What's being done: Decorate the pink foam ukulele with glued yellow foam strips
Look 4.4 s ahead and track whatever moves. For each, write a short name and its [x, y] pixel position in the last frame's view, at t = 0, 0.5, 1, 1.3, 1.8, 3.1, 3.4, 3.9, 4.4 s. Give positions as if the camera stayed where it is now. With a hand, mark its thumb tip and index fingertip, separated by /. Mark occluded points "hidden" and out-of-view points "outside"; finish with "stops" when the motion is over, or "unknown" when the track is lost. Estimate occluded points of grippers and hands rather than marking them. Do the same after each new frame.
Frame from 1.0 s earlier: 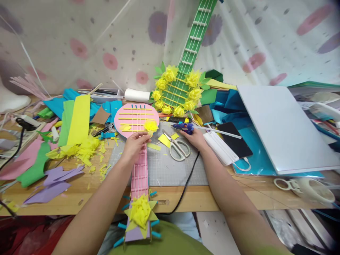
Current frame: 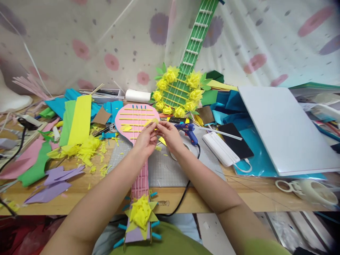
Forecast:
small yellow foam strip: [156, 127] [165, 117] [164, 118] [160, 126] [156, 127] [156, 125] [156, 125] hidden hidden
left hand: [156, 124]/[153, 123] [154, 123]/[154, 120] [157, 126]/[159, 127] [155, 126]/[156, 126] [154, 126]/[155, 126] [153, 126]/[154, 125] [153, 126]/[154, 126] [145, 120]/[147, 120] [116, 118]/[117, 117]
right hand: [157, 124]/[158, 124] [168, 114]/[168, 115] [167, 119]/[166, 119] [162, 127]/[161, 125] [159, 128]/[158, 126] [157, 128]/[155, 123] [158, 128]/[156, 122] [162, 122]/[161, 116] [162, 124]/[160, 118]

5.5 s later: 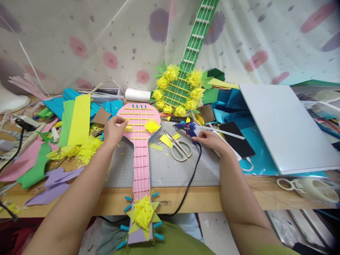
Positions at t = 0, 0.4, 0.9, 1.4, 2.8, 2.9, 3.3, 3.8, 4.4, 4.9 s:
blue hot glue gun: [189, 127] [187, 127] [184, 129] [178, 133] [192, 124] [190, 125] stops
small yellow foam strip: [127, 127] [146, 132] [149, 133] [150, 134] [140, 128] [139, 126] [148, 127] [156, 128] [152, 124] [167, 131]
left hand: [127, 122]/[125, 122] [150, 129]/[143, 124] [156, 134]/[147, 129] [157, 135]/[148, 129] [144, 125]/[138, 123] [143, 124]/[138, 122] [148, 125]/[143, 124] [157, 124]/[153, 123] [155, 122]/[151, 120] [151, 120]/[150, 115]
right hand: [191, 138]/[200, 141] [183, 132]/[187, 132] [179, 133]/[179, 139] [173, 138]/[175, 141] [186, 127]/[188, 128] [184, 128]/[187, 129] [186, 128]/[195, 131] [160, 126]/[162, 125] [152, 122]/[156, 121] [168, 126]/[170, 126]

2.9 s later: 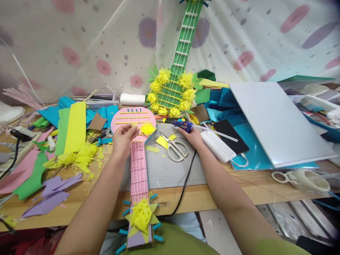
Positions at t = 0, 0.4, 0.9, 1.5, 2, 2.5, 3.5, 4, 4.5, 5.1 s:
small yellow foam strip: [134, 130] [143, 130] [150, 131] [147, 127] [162, 133] [161, 133] [154, 132] [152, 130] stops
left hand: [137, 127]/[132, 126] [142, 128]/[137, 128] [151, 127]/[148, 126] [148, 125]/[145, 124] [145, 124]/[145, 118] [154, 130]/[156, 130] [150, 127]/[152, 127] stops
right hand: [179, 129]/[182, 130] [180, 129]/[190, 131] [154, 129]/[156, 127] [146, 125]/[150, 124] [163, 128]/[165, 128] [164, 135]/[163, 133] [155, 134]/[157, 132] [153, 133]/[155, 131] [155, 135]/[156, 130] [151, 133]/[155, 125]

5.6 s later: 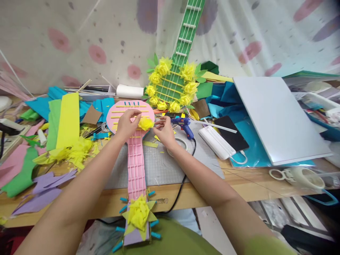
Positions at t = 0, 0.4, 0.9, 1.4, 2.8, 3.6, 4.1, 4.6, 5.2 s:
blue hot glue gun: [183, 123] [183, 123] [183, 123] [183, 123] [168, 131] [169, 130] [185, 121] [180, 123] [181, 124]
small yellow foam strip: hidden hidden hidden [112, 128] [143, 133] [144, 133] [143, 132] [140, 128] [144, 128]
left hand: [140, 116]/[141, 114] [115, 117]/[116, 116] [113, 126]/[111, 127] [113, 128]/[106, 125] [146, 132]/[140, 130] [149, 134]/[142, 131] [149, 134]/[143, 131] [143, 132]/[138, 121] [142, 128]/[138, 123]
right hand: [154, 128]/[160, 120] [170, 133]/[167, 130] [174, 138]/[176, 139] [184, 132]/[192, 132] [165, 137]/[167, 139] [166, 136]/[168, 138] [179, 124]/[181, 128] [179, 132]/[187, 130] [146, 130]/[149, 127]

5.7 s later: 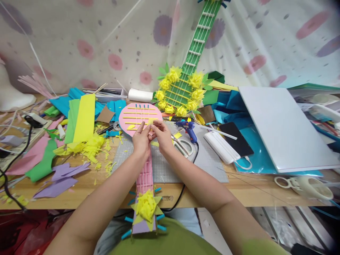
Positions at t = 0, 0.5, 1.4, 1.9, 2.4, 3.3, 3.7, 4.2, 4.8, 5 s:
small yellow foam strip: [150, 124] [154, 125] [174, 127] hidden hidden [159, 125] [159, 123] hidden hidden hidden
left hand: [152, 125]/[145, 120] [154, 125]/[145, 122] [159, 132]/[164, 132] [159, 125]/[160, 126] [159, 124]/[160, 125] [159, 124]/[160, 124] [160, 122]/[160, 122] [136, 111]/[138, 109] [120, 123]/[117, 125] [126, 127]/[123, 128]
right hand: [151, 125]/[153, 123] [154, 126]/[156, 124] [175, 129]/[178, 128] unknown

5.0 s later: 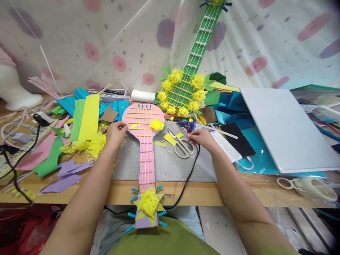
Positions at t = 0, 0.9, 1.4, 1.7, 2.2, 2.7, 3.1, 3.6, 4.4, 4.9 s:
blue hot glue gun: [188, 125] [189, 125] [189, 125] [194, 123] [170, 121] [164, 121] [164, 122] [177, 119] [188, 125] [188, 127]
small yellow foam strip: [133, 126] [133, 126] [134, 125] [133, 125] [139, 125] [140, 125] [140, 125] [137, 125] [140, 128] [142, 130]
left hand: [129, 126]/[126, 127] [132, 124]/[128, 123] [130, 123]/[129, 119] [129, 120]/[126, 117] [144, 126]/[138, 120] [144, 126]/[137, 121] [144, 126]/[138, 120] [144, 125]/[137, 121] [147, 130]/[139, 126] [147, 131]/[140, 126]
right hand: [186, 135]/[188, 138] [185, 132]/[189, 130] [186, 131]/[189, 132] [189, 127]/[192, 128] [166, 126]/[170, 131] [160, 126]/[162, 128] [160, 127]/[162, 129] [172, 123]/[176, 127] [185, 131]/[194, 130] [155, 132]/[158, 127]

